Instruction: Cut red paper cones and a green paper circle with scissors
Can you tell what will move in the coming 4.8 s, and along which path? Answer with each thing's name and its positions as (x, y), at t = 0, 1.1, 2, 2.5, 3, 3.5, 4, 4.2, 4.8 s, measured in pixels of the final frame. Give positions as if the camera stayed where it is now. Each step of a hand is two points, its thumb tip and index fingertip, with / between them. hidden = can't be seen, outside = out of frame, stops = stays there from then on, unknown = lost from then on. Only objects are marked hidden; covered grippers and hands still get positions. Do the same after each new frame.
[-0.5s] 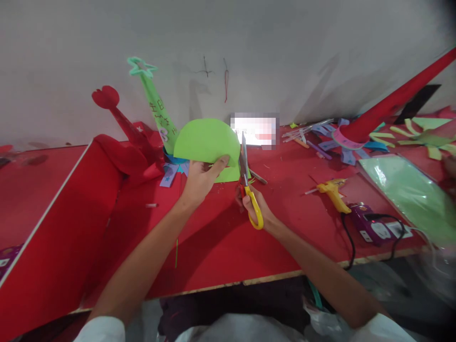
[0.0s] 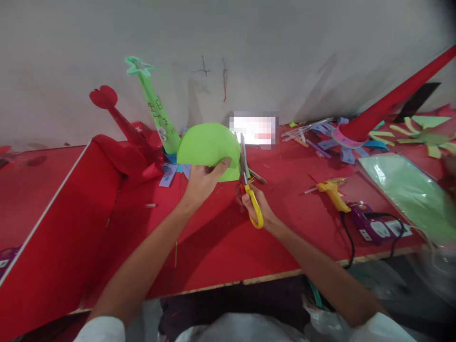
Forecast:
round green paper piece: (209, 145) (205, 142) (207, 142) (210, 144) (207, 139) (209, 139) (214, 141) stops
left hand: (237, 158)/(217, 163) (233, 156)/(214, 169) (235, 156)/(215, 168) (235, 159)/(216, 167) (232, 155)/(213, 172) (234, 157)/(212, 171) (233, 158)/(215, 173) stops

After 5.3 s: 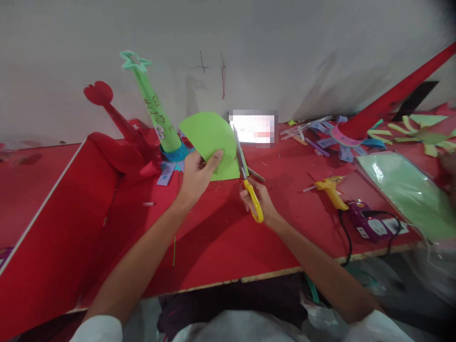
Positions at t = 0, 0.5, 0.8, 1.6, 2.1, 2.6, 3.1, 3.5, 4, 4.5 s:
round green paper piece: (210, 137) (212, 138) (210, 139) (213, 141) (216, 144) (220, 148) (215, 146) (222, 152) (218, 149) (218, 152)
left hand: (227, 150)/(213, 164) (227, 152)/(212, 168) (222, 149)/(211, 164) (222, 149)/(212, 164) (221, 149)/(213, 161) (226, 152)/(215, 164) (219, 145)/(208, 160) (225, 151)/(213, 165) (222, 147)/(205, 164) (221, 147)/(206, 162)

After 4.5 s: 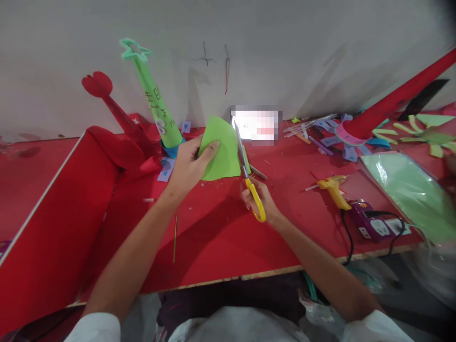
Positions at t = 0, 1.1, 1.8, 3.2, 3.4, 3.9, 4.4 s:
round green paper piece: (220, 147) (215, 155) (209, 159) (203, 171) (202, 172) (198, 174) (194, 176)
yellow-handled scissors: (248, 180) (244, 181) (243, 183) (241, 184) stops
left hand: (224, 142)/(207, 158) (219, 147)/(198, 160) (210, 152)/(191, 162) (210, 161)/(183, 166) (210, 163)/(184, 168) (208, 165)/(180, 168) (205, 167)/(178, 172)
right hand: (239, 189)/(246, 193) (241, 193)/(242, 193) (236, 196)/(244, 195) (232, 197)/(247, 197) (232, 197)/(245, 196) (230, 198)/(245, 196) (227, 201)/(244, 198)

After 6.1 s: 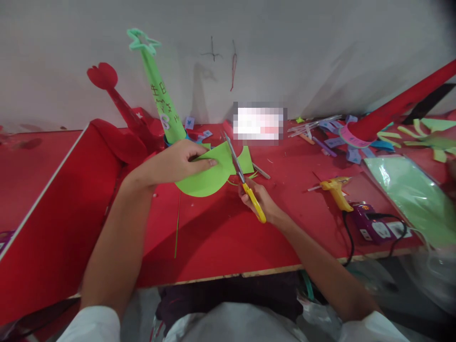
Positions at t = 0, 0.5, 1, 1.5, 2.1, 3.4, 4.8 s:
round green paper piece: (207, 173) (206, 173) (204, 164) (208, 129) (230, 148) (192, 109) (217, 137)
yellow-handled scissors: (244, 183) (245, 184) (245, 180) (225, 184) (221, 194) (217, 194) (250, 179)
left hand: (216, 163)/(189, 164) (217, 163)/(189, 164) (212, 156)/(188, 162) (216, 129)/(206, 116) (234, 148)/(223, 132) (220, 128)/(200, 139) (245, 147)/(229, 162)
right hand: (233, 194)/(245, 194) (230, 197)/(246, 195) (231, 191)/(249, 193) (235, 194)/(235, 186) (247, 176)/(243, 178) (236, 194)/(230, 189) (241, 186)/(242, 187)

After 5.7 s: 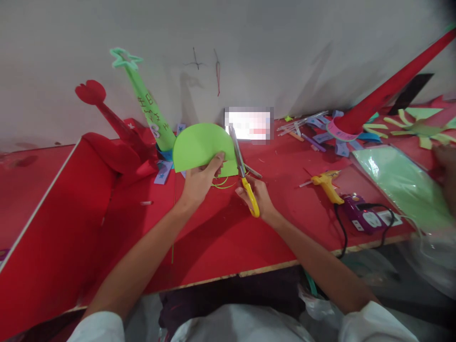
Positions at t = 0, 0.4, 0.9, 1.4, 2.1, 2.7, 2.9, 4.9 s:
round green paper piece: (202, 145) (201, 144) (203, 142) (201, 142) (201, 141) (198, 144) (191, 152) (186, 155)
left hand: (228, 151)/(217, 168) (227, 150)/(214, 168) (230, 152)/(213, 164) (226, 152)/(210, 164) (226, 152)/(211, 165) (224, 151)/(211, 165) (220, 152)/(212, 158) (215, 146)/(209, 160)
right hand: (230, 187)/(242, 191) (234, 183)/(236, 184) (234, 186)/(238, 185) (233, 185)/(242, 189) (232, 185)/(242, 190) (230, 187)/(241, 191) (227, 192)/(240, 193) (232, 192)/(231, 193)

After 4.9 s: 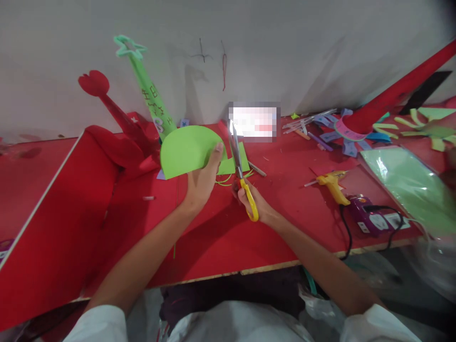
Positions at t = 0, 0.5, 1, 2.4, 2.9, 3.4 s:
round green paper piece: (190, 150) hidden hidden (240, 174) (242, 176) (238, 161)
yellow-handled scissors: (242, 181) (234, 181) (212, 202) (218, 204) stops
right hand: (236, 189)/(235, 190) (224, 193)/(239, 190) (222, 208)/(218, 193) (241, 174)/(254, 183) (245, 172)/(260, 184) (258, 162)/(264, 176)

